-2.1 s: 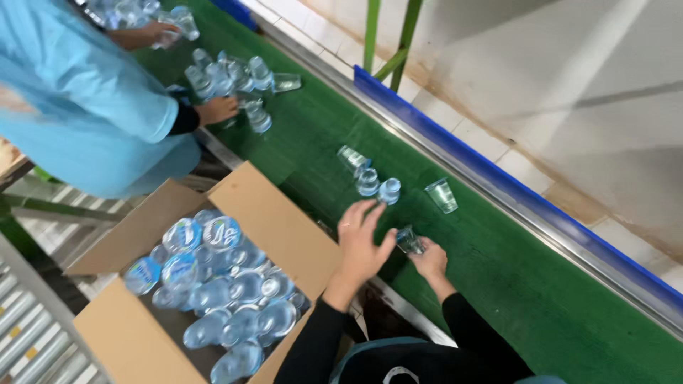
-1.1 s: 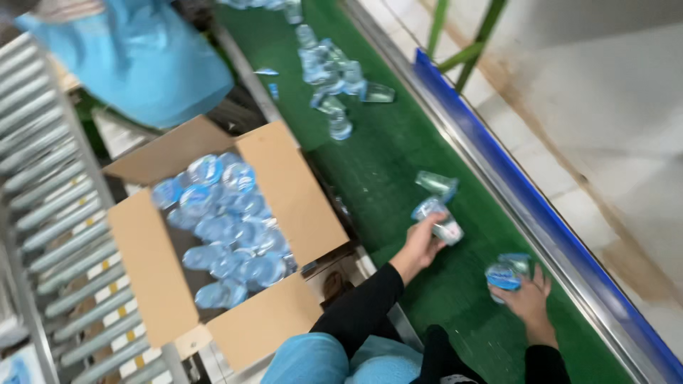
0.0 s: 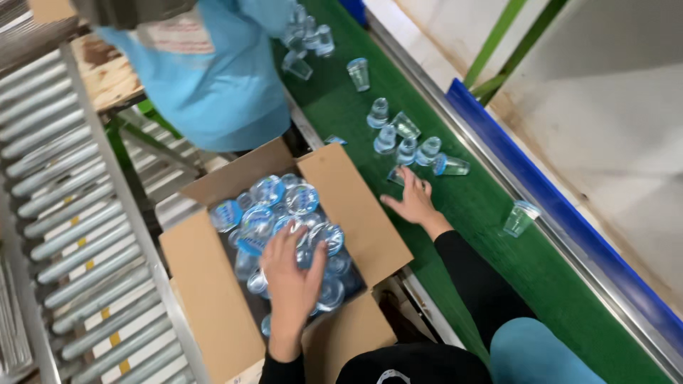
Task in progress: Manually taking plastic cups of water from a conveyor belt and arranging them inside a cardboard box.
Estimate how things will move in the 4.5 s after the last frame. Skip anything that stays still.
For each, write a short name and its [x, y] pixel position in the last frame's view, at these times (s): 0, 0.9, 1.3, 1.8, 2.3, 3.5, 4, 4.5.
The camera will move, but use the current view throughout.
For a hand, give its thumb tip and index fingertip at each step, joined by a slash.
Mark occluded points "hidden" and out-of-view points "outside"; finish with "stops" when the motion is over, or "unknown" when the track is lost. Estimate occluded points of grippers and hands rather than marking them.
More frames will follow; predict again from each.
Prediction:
open cardboard box: [283, 256] [283, 256] [283, 256] [304, 268] [303, 271] outside hidden hidden
clear water cups with blue lids: [411, 155] [450, 193] [279, 311] [303, 323] hidden hidden hidden hidden
clear water cups with blue lids: [521, 218] [582, 264] [486, 245] [346, 326] hidden hidden hidden hidden
left hand: [325, 251]/[308, 233] [451, 179]/[451, 188] [325, 332]/[271, 321] [245, 350]/[231, 352] [265, 381]/outside outside unknown
right hand: [381, 204]/[401, 168] [557, 272]/[593, 273] [486, 255]/[487, 227] [393, 332]/[361, 293] [306, 273]/[290, 247] outside unknown

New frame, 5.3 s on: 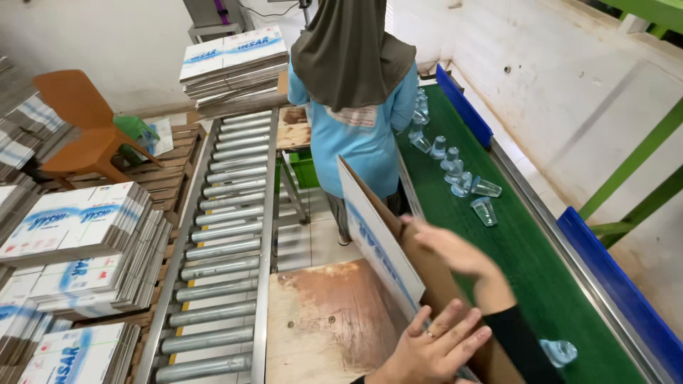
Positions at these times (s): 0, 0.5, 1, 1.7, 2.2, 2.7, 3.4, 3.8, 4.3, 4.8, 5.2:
white printed cardboard box: [411, 267] [385, 289] [406, 274] [368, 294] [379, 290] stops
clear water cups with blue lids: hidden hidden hidden [546, 332] [546, 332] outside [574, 344] [371, 276] [335, 266] [358, 267] [358, 267]
clear water cups with blue lids: hidden hidden hidden hidden outside outside outside [477, 278] [361, 289] [395, 295] [395, 295]
clear water cups with blue lids: hidden hidden hidden hidden hidden hidden hidden hidden [503, 364] outside [512, 329]
left hand: [471, 377]/[482, 338] [374, 272]/[356, 246] [333, 332]/[322, 304] [328, 309]/[306, 285] [393, 288]/[382, 265] outside [611, 375]/[599, 347] [394, 288]/[375, 279] [352, 292]/[348, 263] outside/[600, 382] [548, 357]/[540, 345]
right hand: [421, 237]/[408, 214] [396, 288]/[397, 240] [410, 329]/[397, 266] [382, 343]/[391, 290] outside outside outside [480, 292]/[496, 269] [359, 315]/[360, 283] outside outside

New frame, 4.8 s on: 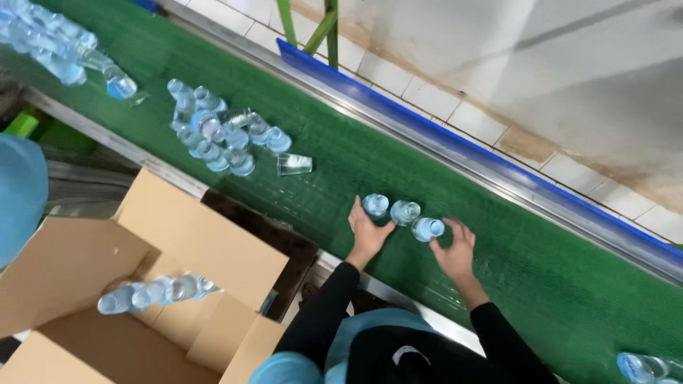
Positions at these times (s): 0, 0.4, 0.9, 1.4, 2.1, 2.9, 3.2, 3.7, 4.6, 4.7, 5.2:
clear water cups with blue lids: [375, 206] [306, 192] [249, 282] [164, 316] [165, 327] [165, 327] [165, 327] [165, 327] hidden hidden hidden
clear water cups with blue lids: [417, 221] [417, 221] [368, 228] [200, 311] [221, 314] [221, 314] [221, 314] [221, 314] hidden hidden hidden
clear water cups with blue lids: hidden hidden hidden hidden [345, 233] [201, 349] [198, 352] [199, 361] stops
clear water cups with blue lids: hidden hidden hidden hidden [382, 204] [163, 238] [119, 298] [136, 283] [136, 283] [136, 283] hidden
clear water cups with blue lids: hidden hidden hidden hidden hidden hidden hidden [286, 203] [312, 206] [243, 236] [137, 285]
clear water cups with blue lids: hidden hidden hidden hidden hidden hidden hidden hidden [351, 204] [326, 218] [160, 242]
left hand: [399, 228]/[362, 195] [335, 195]/[327, 188] [274, 304]/[260, 294] [206, 307]/[169, 299] [358, 243]/[356, 231] [242, 352]/[217, 326] [248, 345]/[223, 325] [280, 277]/[276, 265] [345, 217]/[318, 208] [297, 249]/[254, 232] [187, 282]/[151, 279]
right hand: [430, 243]/[439, 222] [456, 262]/[469, 227] [377, 236]/[376, 213] [213, 327]/[199, 320] [415, 232]/[428, 201] [199, 234]/[182, 204] [133, 287]/[125, 274] [355, 219]/[367, 210] [359, 203]/[348, 213] [344, 208]/[334, 215] [214, 285]/[176, 253]

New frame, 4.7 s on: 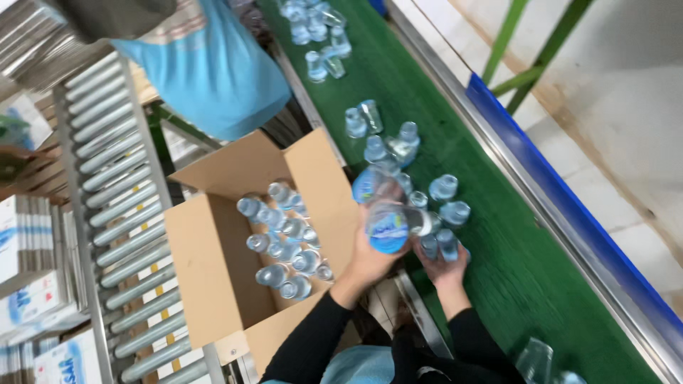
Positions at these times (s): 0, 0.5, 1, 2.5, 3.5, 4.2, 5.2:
clear water cups with blue lids: [382, 208] [275, 199] [268, 199] hidden hidden hidden hidden
clear water cups with blue lids: [438, 243] [316, 177] [297, 194] hidden hidden hidden hidden
clear water cups with blue lids: hidden hidden hidden hidden [426, 246] [288, 291] [284, 286]
clear water cups with blue lids: hidden hidden hidden hidden [509, 365] [367, 296] [316, 221]
left hand: [416, 248]/[390, 211] [305, 220]/[284, 201] [288, 217]/[276, 208] [287, 248]/[277, 246] [422, 240]/[427, 243] [332, 347]/[310, 300] [305, 292]/[287, 278]
right hand: [462, 246]/[446, 246] [329, 233]/[321, 192] [361, 242]/[365, 210] [307, 234]/[303, 220] outside/[510, 373] [373, 360]/[354, 300] [333, 240]/[314, 206]

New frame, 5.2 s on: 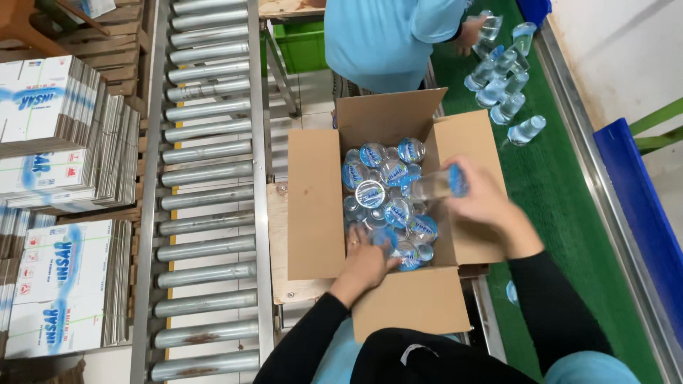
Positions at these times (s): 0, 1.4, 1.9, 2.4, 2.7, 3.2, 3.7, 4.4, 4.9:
clear water cups with blue lids: hidden [528, 164] [522, 193] [544, 213] [415, 185] [364, 191] [360, 196] stops
clear water cups with blue lids: hidden [565, 225] [565, 225] [568, 262] [561, 237] [395, 172] [420, 186] stops
clear water cups with blue lids: hidden hidden hidden hidden hidden [534, 219] [534, 219] [590, 348] [556, 335]
clear water cups with blue lids: hidden hidden hidden hidden hidden [575, 272] [584, 296] outside [597, 314]
left hand: [403, 249]/[381, 231] [415, 227]/[421, 215] [543, 224]/[524, 194] [552, 236]/[542, 212] [441, 213]/[426, 187] [386, 214]/[368, 192] [578, 304]/[576, 283] outside/[616, 383] [575, 365]/[571, 337]
right hand: [447, 209]/[443, 169] [446, 214]/[469, 197] outside [541, 280]/[553, 253] [548, 244]/[561, 224] [396, 193]/[394, 168] [559, 316]/[588, 290] outside [602, 325]/[622, 315]

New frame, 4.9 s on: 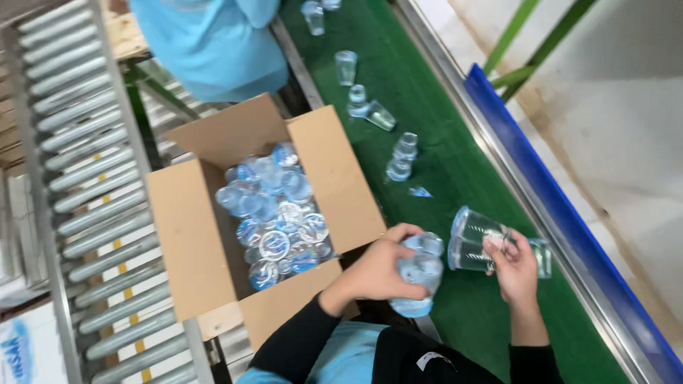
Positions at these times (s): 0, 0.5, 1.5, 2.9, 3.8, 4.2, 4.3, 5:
clear water cups with blue lids: [417, 274] [266, 235] [250, 240] hidden hidden hidden hidden hidden
clear water cups with blue lids: [478, 241] [294, 203] [286, 224] hidden hidden hidden hidden hidden
clear water cups with blue lids: [402, 157] [402, 157] [458, 239] [174, 326] [272, 273] [280, 254] [275, 256] hidden
clear water cup with blue lid: [539, 258] [539, 258] [587, 315] [30, 295] [265, 266] [206, 305] [224, 287] hidden
left hand: [427, 297]/[427, 272] [287, 258]/[262, 228] [465, 261]/[458, 243] [194, 347]/[193, 307] [267, 306]/[275, 270] [276, 254]/[277, 254] [272, 262]/[273, 262] [401, 189]/[403, 166]
right hand: [487, 250]/[504, 235] [298, 235]/[294, 209] [576, 333]/[580, 338] [221, 277]/[207, 254] [309, 267]/[311, 242] [299, 282]/[287, 250] [300, 276]/[297, 249] [509, 366]/[558, 368]

